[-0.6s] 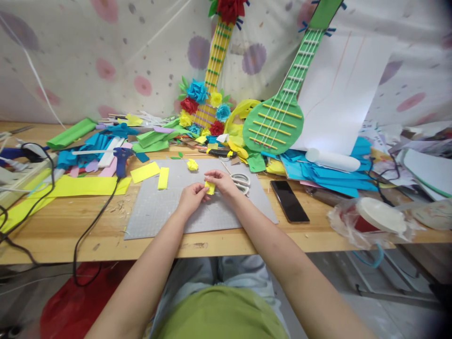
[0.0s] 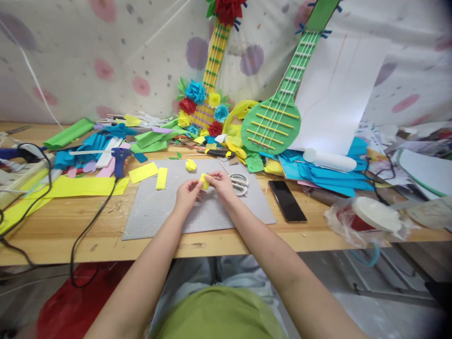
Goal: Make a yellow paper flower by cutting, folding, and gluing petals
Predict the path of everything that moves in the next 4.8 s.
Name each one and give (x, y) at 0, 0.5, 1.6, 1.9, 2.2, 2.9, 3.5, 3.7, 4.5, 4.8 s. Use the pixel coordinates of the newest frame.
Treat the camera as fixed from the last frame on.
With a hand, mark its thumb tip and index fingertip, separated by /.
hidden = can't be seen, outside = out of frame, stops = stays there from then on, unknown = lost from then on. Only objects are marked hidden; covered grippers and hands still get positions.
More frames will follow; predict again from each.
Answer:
small folded yellow paper petal piece: (204, 182) (200, 178) (187, 173) (186, 173) (189, 173) (189, 172) (190, 173) (190, 172) (197, 177) (195, 181)
white-handled scissors: (239, 184) (239, 184) (231, 180) (228, 179) (227, 181) (224, 185) (222, 184) (222, 184) (210, 169) (208, 167)
left hand: (204, 182)/(202, 182) (200, 180)/(197, 183) (184, 176)/(185, 177) (185, 176)/(185, 177) (188, 176)/(187, 179) (187, 176)/(186, 180) (188, 176)/(187, 179) (189, 177)/(188, 180) (194, 185)/(191, 179) (194, 179)/(191, 177)

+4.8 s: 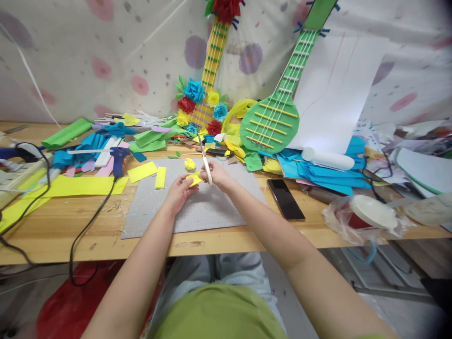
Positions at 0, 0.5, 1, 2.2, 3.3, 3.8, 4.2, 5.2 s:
small folded yellow paper petal piece: (194, 180) (179, 172) (180, 172) (179, 172) (185, 172) (185, 171) (196, 177) (203, 176)
white-handled scissors: (206, 166) (216, 183) (211, 186) (211, 186) (208, 180) (209, 179) (218, 169) (221, 170)
left hand: (193, 178)/(190, 176) (179, 176)/(179, 172) (179, 176)/(179, 172) (178, 176)/(179, 171) (187, 176)/(182, 173) (187, 176)/(180, 173) (194, 181)/(184, 177) (202, 177)/(197, 175)
right hand: (195, 176)/(203, 169) (217, 172)/(213, 196) (211, 174)/(208, 200) (211, 174)/(208, 200) (211, 169)/(204, 192) (213, 167)/(209, 186) (205, 176)/(213, 174) (208, 175)/(216, 172)

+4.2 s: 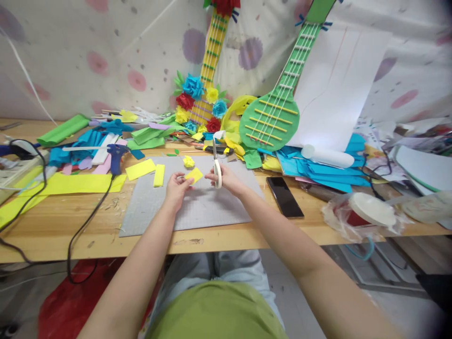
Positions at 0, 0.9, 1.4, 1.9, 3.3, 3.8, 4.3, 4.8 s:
small folded yellow paper petal piece: (194, 175) (202, 174) (203, 169) (186, 163) (194, 164) (193, 166) (193, 169) (193, 171)
white-handled scissors: (217, 167) (220, 168) (223, 169) (220, 180) (215, 179) (215, 179) (216, 180) (217, 182)
left hand: (193, 179)/(182, 174) (201, 175)/(196, 173) (206, 170)/(204, 174) (190, 164)/(187, 166) (197, 166)/(195, 168) (196, 168)/(193, 168) (195, 170)/(192, 171) (196, 172)/(192, 174)
right hand: (203, 174)/(212, 172) (207, 173)/(215, 170) (209, 169)/(219, 171) (214, 185)/(219, 183) (208, 180)/(212, 186) (208, 184)/(213, 187) (211, 188)/(216, 188) (212, 191)/(217, 191)

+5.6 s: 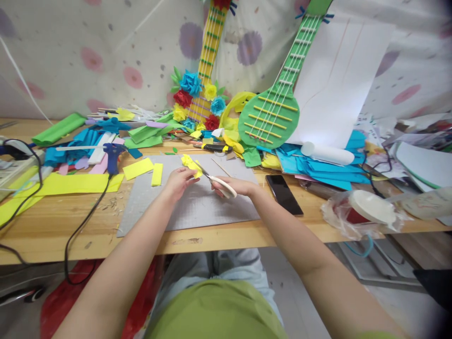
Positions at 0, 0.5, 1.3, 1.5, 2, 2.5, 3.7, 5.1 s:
small folded yellow paper petal piece: (195, 169) (198, 171) (198, 172) (198, 173) (198, 175) (199, 173) (204, 169) (197, 163)
white-handled scissors: (215, 180) (218, 179) (219, 179) (219, 179) (220, 181) (217, 172) (219, 165) (216, 177)
left hand: (199, 172)/(193, 173) (203, 172)/(196, 173) (201, 172)/(196, 173) (201, 173)/(198, 173) (200, 176)/(197, 176) (202, 176)/(201, 175) (205, 168)/(203, 172) (196, 163)/(195, 164)
right hand: (211, 184)/(214, 191) (214, 185)/(217, 190) (215, 186)/(218, 189) (215, 187)/(219, 189) (217, 189)/(223, 190) (210, 172)/(211, 176) (207, 171)/(216, 167) (207, 182)/(215, 185)

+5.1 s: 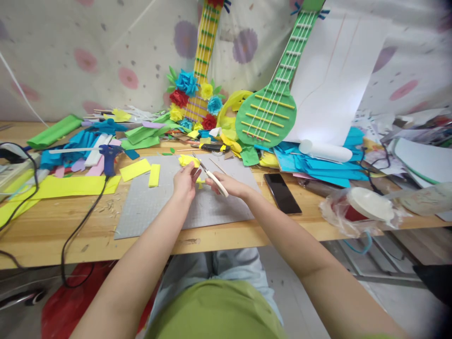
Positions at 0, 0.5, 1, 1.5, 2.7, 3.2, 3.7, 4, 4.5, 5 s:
small folded yellow paper petal piece: (194, 163) (193, 163) (193, 164) (192, 165) (191, 169) (192, 172) (195, 174) (195, 176) stops
left hand: (193, 163)/(192, 164) (193, 163)/(191, 165) (191, 164)/(190, 165) (192, 164)/(190, 166) (192, 168)/(189, 169) (194, 171)/(190, 172) (197, 172)/(193, 175) (197, 175)/(194, 177) (197, 176)/(195, 176) (194, 176)/(190, 178)
right hand: (204, 183)/(212, 185) (204, 183)/(212, 186) (204, 183)/(212, 185) (205, 185)/(213, 186) (210, 190)/(218, 190) (212, 192)/(219, 192) (211, 190)/(218, 192) (212, 192)/(219, 193) (209, 191)/(217, 191) (196, 179)/(207, 175)

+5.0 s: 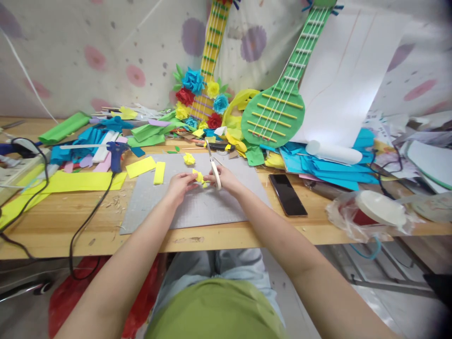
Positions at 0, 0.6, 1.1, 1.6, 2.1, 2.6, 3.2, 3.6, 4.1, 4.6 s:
small folded yellow paper petal piece: (198, 176) (193, 175) (186, 175) stops
white-handled scissors: (214, 169) (204, 169) (214, 168) (215, 171) (218, 172) (223, 170) (221, 171) (226, 171) (227, 172) (239, 176)
folded yellow paper strip: (160, 172) (160, 172) (160, 172) (160, 172) (160, 172) (160, 171) (161, 171) (172, 166) (186, 172) (195, 174)
left hand: (199, 174)/(195, 176) (195, 177)/(188, 171) (185, 176)/(180, 172) (184, 174)/(181, 169) (184, 174)/(186, 174) (172, 167)/(174, 163) (161, 179)/(154, 170) (177, 174)/(173, 168) (192, 179)/(191, 175) (201, 182)/(203, 176)
right hand: (200, 178)/(211, 174) (196, 180)/(201, 174) (206, 178)/(214, 172) (208, 181)/(216, 177) (211, 181)/(219, 177) (214, 178)/(221, 176) (212, 179)/(219, 176) (226, 177)/(231, 176) (230, 177)/(235, 175) (203, 172)/(205, 173)

